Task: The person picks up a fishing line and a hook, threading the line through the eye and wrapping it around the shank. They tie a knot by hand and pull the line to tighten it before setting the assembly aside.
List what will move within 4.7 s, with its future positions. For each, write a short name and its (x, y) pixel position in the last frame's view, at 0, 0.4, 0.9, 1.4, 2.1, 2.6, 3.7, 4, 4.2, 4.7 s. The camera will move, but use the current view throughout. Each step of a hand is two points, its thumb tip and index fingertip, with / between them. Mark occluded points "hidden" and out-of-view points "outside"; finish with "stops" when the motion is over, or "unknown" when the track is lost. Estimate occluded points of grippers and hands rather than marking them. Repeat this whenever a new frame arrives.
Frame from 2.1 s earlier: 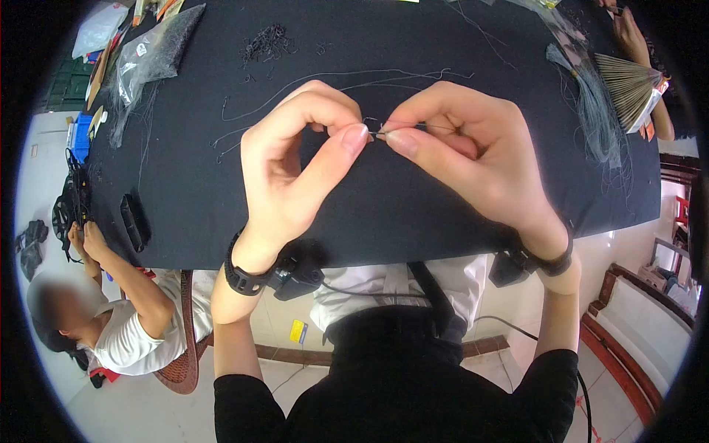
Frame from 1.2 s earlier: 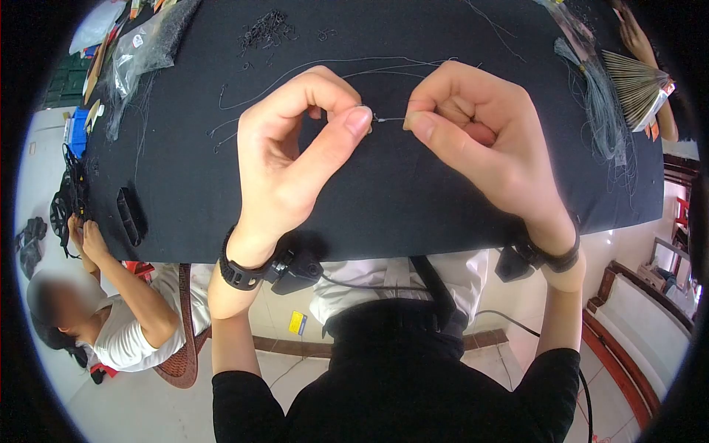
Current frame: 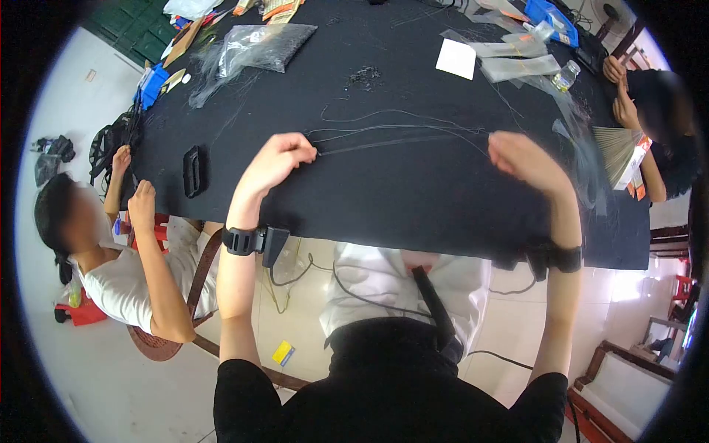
fishing line with tied hook: (399, 142) (387, 182) (371, 176) stops
small black fishing hook: hidden hidden hidden (425, 86) (447, 148) (443, 166) (456, 188) (471, 193) (483, 197) (536, 212)
bundle of gray fishing lines: (584, 161) (584, 161) (584, 161) (584, 161) (584, 161) (584, 161) (584, 161) (599, 177) (596, 173) (575, 193)
left hand: (311, 152)/(314, 158) (314, 160)/(304, 167) (294, 156)/(290, 163) (348, 157)/(352, 149) (442, 161)/(442, 157) (427, 164)/(430, 181) (451, 191)/(449, 188) (467, 196)/(465, 195) (478, 200)/(478, 198) (531, 214)/(532, 208)
right hand: (494, 137)/(500, 162) (488, 124)/(494, 117) (413, 97)/(419, 94) (426, 90)/(427, 93) (456, 152)/(449, 154) (453, 172)/(451, 157) (565, 146)/(567, 143) (569, 155)/(573, 157) (584, 148)/(583, 147) (555, 180)/(551, 184)

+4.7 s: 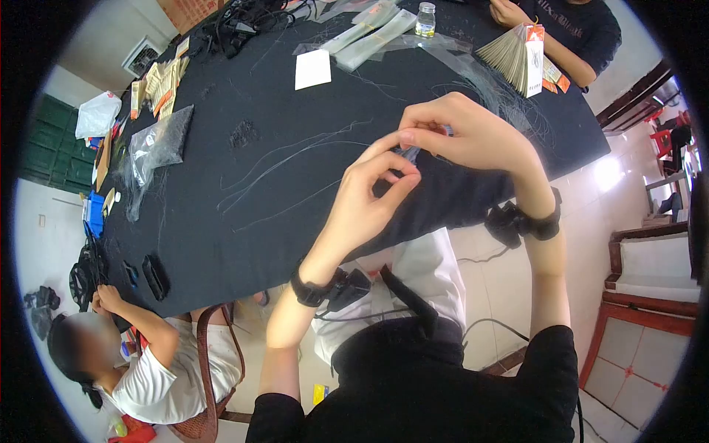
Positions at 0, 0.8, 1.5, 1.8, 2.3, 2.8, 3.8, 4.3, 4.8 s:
small black fishing hook: (420, 175) hidden hidden hidden hidden hidden (298, 123) (308, 131) (311, 132)
bundle of gray fishing lines: (456, 131) (445, 126) (432, 122) (433, 115) (465, 91) (476, 84) stops
thin gray fishing line: hidden (384, 150) (381, 119) (377, 138) (362, 147) (353, 172) (307, 139) (306, 142) (307, 147)
left hand: (415, 180)/(413, 174) (375, 153)/(385, 153) (361, 137)/(368, 141) (361, 139)/(365, 146) (305, 149)/(312, 150) (288, 168)/(302, 169) (290, 123)/(300, 126) (300, 131)/(308, 132) (303, 133)/(310, 136)
right hand: (407, 137)/(414, 141) (433, 135)/(435, 131) (431, 130)/(430, 124) (434, 116)/(433, 112) (471, 92)/(471, 87) (345, 184)/(333, 167) (316, 141)/(322, 144) (318, 132)/(317, 129) (320, 130)/(317, 128)

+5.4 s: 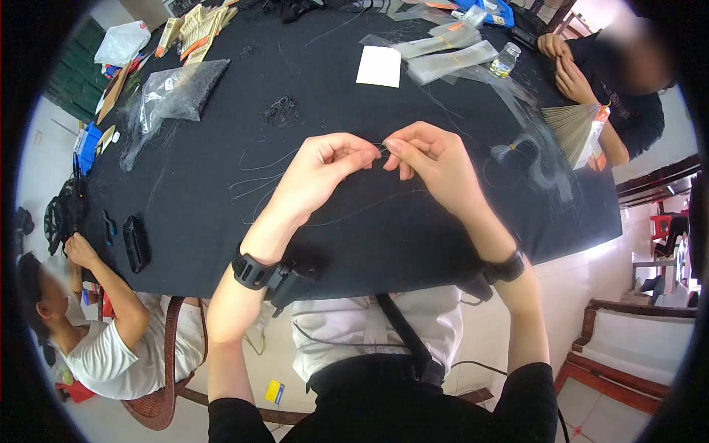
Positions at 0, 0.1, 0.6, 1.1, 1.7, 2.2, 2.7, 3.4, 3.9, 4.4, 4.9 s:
thin gray fishing line: (382, 148) (378, 149) (378, 153) (373, 160) (376, 155) (376, 158) (346, 202) (347, 224) (377, 215) (366, 221) (365, 218)
left hand: (371, 150)/(378, 149) (368, 152)/(374, 155) (371, 156)/(376, 160) (366, 160)/(371, 163) (366, 154)/(374, 158) (366, 158)/(370, 159) (368, 149)/(376, 155) (360, 146)/(368, 150) (372, 155)/(373, 161) stops
right hand: (394, 144)/(387, 147) (390, 147)/(385, 150) (388, 153)/(384, 153) (384, 161)/(384, 152) (387, 156)/(385, 151) (384, 157)/(382, 153) (365, 208)/(348, 164) (359, 212)/(355, 227) (385, 174)/(380, 149) (386, 160)/(386, 156) (388, 156)/(386, 152)

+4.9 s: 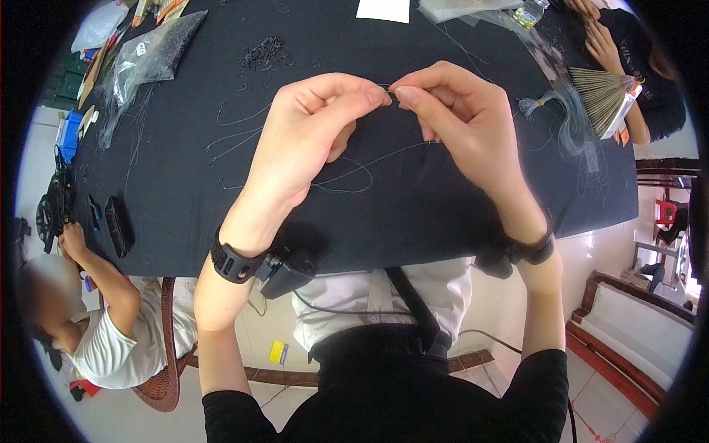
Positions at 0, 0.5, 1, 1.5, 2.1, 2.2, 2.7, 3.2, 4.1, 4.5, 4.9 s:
small black fishing hook: (391, 94) (386, 93) (388, 92) (386, 93) (385, 94) (387, 94) (387, 90) (385, 93) (389, 94) (384, 82) (361, 75)
thin gray fishing line: (370, 179) (367, 183) (367, 183) (368, 183) (367, 185) (367, 186) (367, 186) (367, 182) (371, 180) (337, 172) (371, 122)
left hand: (372, 97)/(385, 99) (368, 88)/(380, 100) (371, 91)/(384, 101) (369, 94)/(386, 104) (366, 93)/(379, 100) (369, 93)/(381, 98) (368, 94)/(383, 100) (369, 94)/(380, 103) (375, 91)/(385, 91) (373, 81)/(384, 87) (349, 73)/(360, 85)
right hand: (402, 97)/(398, 92) (400, 100)/(398, 98) (399, 98)/(398, 95) (402, 97)/(398, 94) (399, 96)/(398, 95) (400, 94)/(399, 93) (398, 98)/(394, 91) (400, 97)/(396, 91) (400, 104)/(393, 84) (359, 182)/(339, 165) (406, 96)/(418, 138)

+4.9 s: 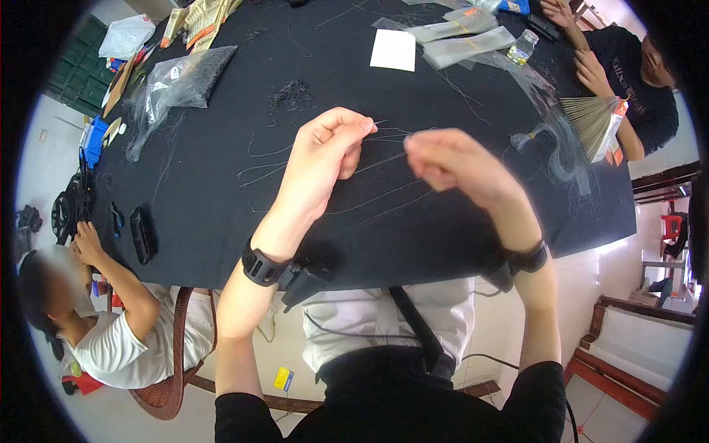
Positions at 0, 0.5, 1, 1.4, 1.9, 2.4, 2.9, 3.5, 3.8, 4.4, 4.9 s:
small black fishing hook: (374, 123) (375, 125) (394, 143) (396, 143) (401, 149) (390, 140) (390, 144) (399, 140) (404, 145) (416, 181) (412, 174)
thin gray fishing line: (382, 162) (406, 152) (390, 182) (393, 184) (395, 188) (408, 172) (426, 141) (429, 149) (426, 165) (415, 170) (412, 168)
left hand: (365, 122)/(373, 131) (370, 120)/(376, 125) (389, 142)/(389, 146) (390, 145)/(389, 148) (395, 152)/(396, 147) (386, 142)/(384, 142) (386, 141)/(388, 144) (393, 142)/(394, 139) (392, 150)/(395, 142) (399, 179)/(411, 171) (394, 175)/(404, 164)
right hand: (409, 140)/(419, 174) (483, 90)/(452, 82) (406, 143)/(402, 145) (403, 145)/(402, 151) (407, 146)/(401, 154) (435, 118)/(424, 99) (486, 84)/(476, 85) (489, 86)/(475, 88) (458, 102)/(447, 109) (423, 170)/(427, 172) (421, 171)/(429, 173)

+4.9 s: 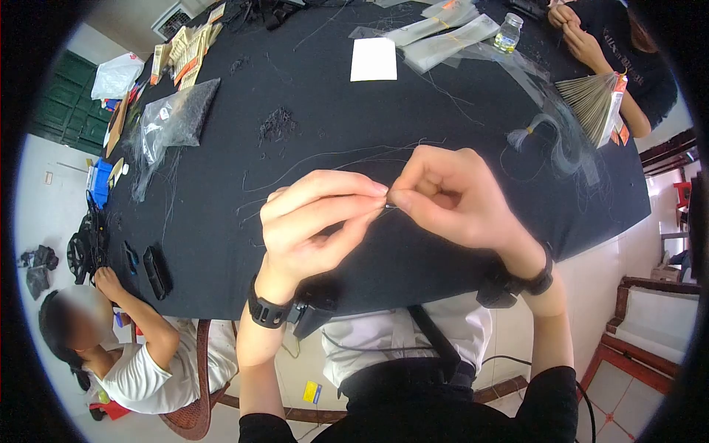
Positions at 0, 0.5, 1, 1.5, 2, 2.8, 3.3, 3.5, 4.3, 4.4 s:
small black fishing hook: (389, 206) (393, 209) (387, 203) (376, 179) (390, 194) (374, 170) (396, 192) (398, 193) (388, 206) (387, 205)
thin gray fishing line: (389, 199) (392, 200) (387, 198) (378, 187) (392, 205) (379, 182) (409, 215) stops
left hand: (372, 208)/(377, 199) (374, 209)/(381, 202) (368, 205)/(377, 196) (364, 187)/(366, 181) (376, 201)/(380, 197) (364, 181)/(365, 175) (381, 200)/(384, 195) (383, 201)/(386, 196) stops
right hand: (399, 201)/(408, 201) (403, 203)/(414, 206) (400, 200)/(408, 199) (396, 204)/(404, 198) (404, 190)/(411, 187) (388, 192)/(398, 190) (399, 180)/(396, 187) (401, 180)/(397, 189) (395, 196)/(391, 204) (395, 197)/(390, 202)

